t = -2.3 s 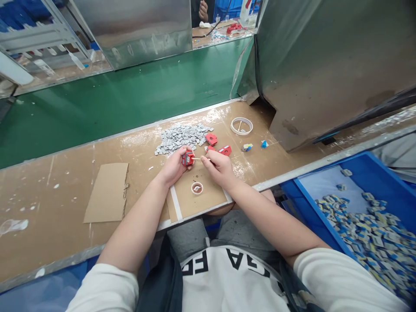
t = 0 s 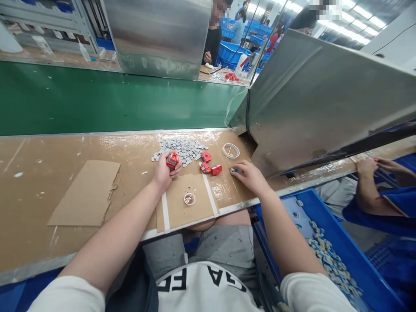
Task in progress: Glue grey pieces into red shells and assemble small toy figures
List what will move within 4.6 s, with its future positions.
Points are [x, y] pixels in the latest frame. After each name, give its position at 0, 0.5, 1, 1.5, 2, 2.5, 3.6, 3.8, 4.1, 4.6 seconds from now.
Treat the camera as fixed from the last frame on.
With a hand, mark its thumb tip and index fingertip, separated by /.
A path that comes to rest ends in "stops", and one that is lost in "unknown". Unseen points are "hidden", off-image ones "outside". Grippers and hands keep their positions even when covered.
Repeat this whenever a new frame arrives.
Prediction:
red toy body shell: [172, 160] [175, 160] [172, 158] [176, 165] [176, 170] [176, 169] [227, 229] [246, 289] outside outside
blue, yellow and grey toy head: [233, 170] [234, 161] [188, 151] [187, 159] [182, 168] [180, 167] [234, 218] [262, 287] outside outside
left hand: [175, 152]/[177, 158] [174, 148]/[183, 154] [169, 149]/[177, 149] [179, 154]/[185, 157] [182, 159]/[178, 168] [179, 156]/[177, 165] [228, 240]/[208, 216] outside/[214, 270] outside outside
right hand: [233, 172]/[232, 170] [233, 158]/[230, 158] [190, 155]/[185, 146] [189, 164]/[184, 159] [187, 171]/[179, 167] [184, 169]/[176, 165] [230, 243]/[226, 209] [245, 301]/[243, 250] outside/[247, 286] outside/[255, 308]

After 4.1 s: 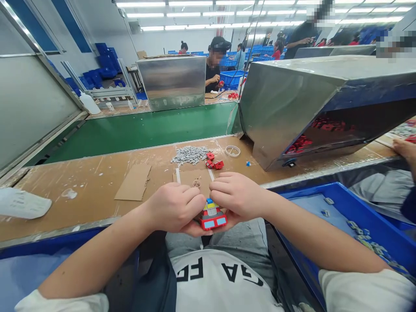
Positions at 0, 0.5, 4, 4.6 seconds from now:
red toy body shell: [213, 219] [211, 230] [203, 222] [218, 233]
blue, yellow and grey toy head: [211, 205] [210, 213] [204, 208] [217, 217]
left hand: [214, 231]/[192, 211] [207, 232]/[190, 217] [211, 231]/[197, 217] [226, 251]/[200, 221]
right hand: [206, 226]/[218, 205] [210, 245]/[221, 214] [199, 238]/[213, 212] [215, 251]/[225, 222]

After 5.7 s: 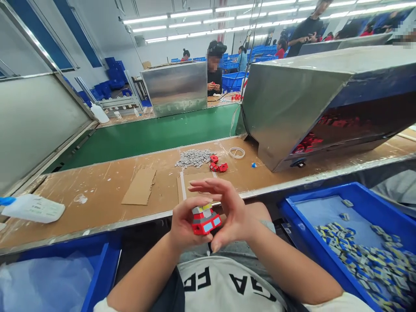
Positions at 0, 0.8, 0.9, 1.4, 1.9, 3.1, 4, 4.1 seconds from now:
red toy body shell: [206, 223] [224, 209] [221, 208] [185, 162] [195, 132] [210, 123] stops
blue, yellow and grey toy head: [203, 208] [222, 200] [219, 199] [188, 155] [197, 127] [210, 121] stops
red toy body shell: [214, 159] [214, 159] [214, 159] [214, 159] [214, 159] [197, 166] [192, 163] [189, 163]
left hand: [212, 250]/[209, 205] [200, 253]/[209, 216] [199, 245]/[210, 212] [186, 176]/[183, 146] [194, 167]/[195, 168] [194, 156]/[200, 159] [192, 158]/[197, 162] [190, 158]/[195, 159]
right hand: [212, 265]/[203, 182] [200, 266]/[193, 197] [202, 260]/[192, 196] [190, 166]/[186, 165] [195, 129]/[198, 130] [198, 167]/[197, 160] [201, 183]/[211, 187] [202, 181]/[212, 186]

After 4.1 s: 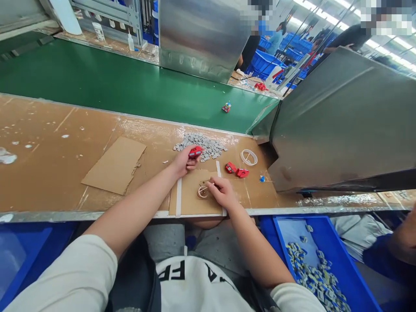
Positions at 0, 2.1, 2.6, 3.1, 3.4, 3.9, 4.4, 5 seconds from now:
red toy body shell: [195, 153] [226, 162] [206, 154] [201, 149] [205, 143] [216, 136] [223, 129] [223, 132]
small grey plastic piece: hidden hidden hidden [211, 151] [201, 154] [203, 153] [204, 157] [205, 157]
left hand: [199, 147]/[203, 150] [206, 151]/[198, 160] [195, 146]/[193, 158] [193, 145]/[197, 154] [194, 143]/[196, 150] [195, 141]/[196, 150] [192, 137]/[195, 146] [192, 144]/[195, 146]
right hand: [206, 183]/[215, 191] [211, 182]/[220, 191] [216, 156]/[215, 158] [209, 152]/[211, 154] [202, 152]/[202, 156] [203, 152]/[203, 156] [203, 156]/[207, 161] [206, 157]/[208, 164]

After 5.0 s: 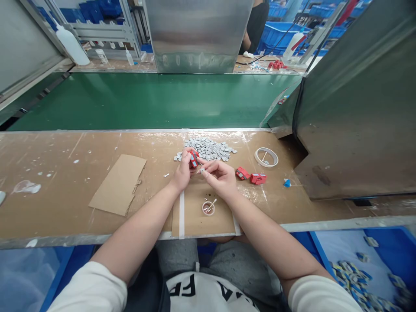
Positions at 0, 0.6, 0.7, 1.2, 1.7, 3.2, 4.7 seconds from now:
red toy body shell: [193, 159] [187, 157] [186, 156] [190, 160] [167, 152] [193, 158] [202, 159]
small grey plastic piece: [203, 170] [211, 168] [214, 163] [212, 160] [207, 160] stops
left hand: [190, 153]/[195, 155] [183, 148]/[189, 155] [182, 148]/[190, 155] [188, 151]/[196, 160] [162, 143]/[173, 149] [192, 149]/[196, 155] [205, 156]/[205, 156]
right hand: [202, 172]/[208, 177] [210, 168]/[215, 173] [213, 163]/[219, 169] [212, 161]/[217, 159] [206, 161]/[206, 162] [205, 162]/[206, 158] [209, 157]/[212, 157]

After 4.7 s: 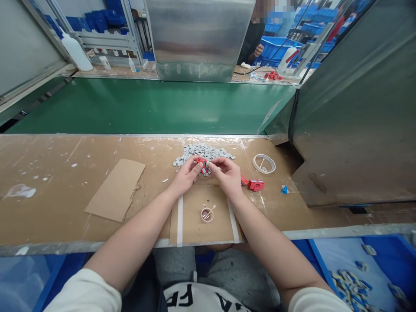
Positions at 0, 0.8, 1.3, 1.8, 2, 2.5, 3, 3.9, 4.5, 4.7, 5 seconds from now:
red toy body shell: [202, 165] [201, 164] [202, 166] [202, 166] [202, 166] [202, 168] [201, 169] [200, 171] [200, 173] [201, 175] [201, 177]
right hand: [209, 163]/[211, 163] [206, 165]/[209, 166] [209, 163]/[211, 169] [209, 164]/[212, 170] [209, 165]/[211, 170] [208, 166]/[210, 171] [206, 167]/[208, 171] [202, 175]/[208, 181] [204, 177]/[207, 183] [205, 181]/[206, 185] [205, 182]/[206, 185]

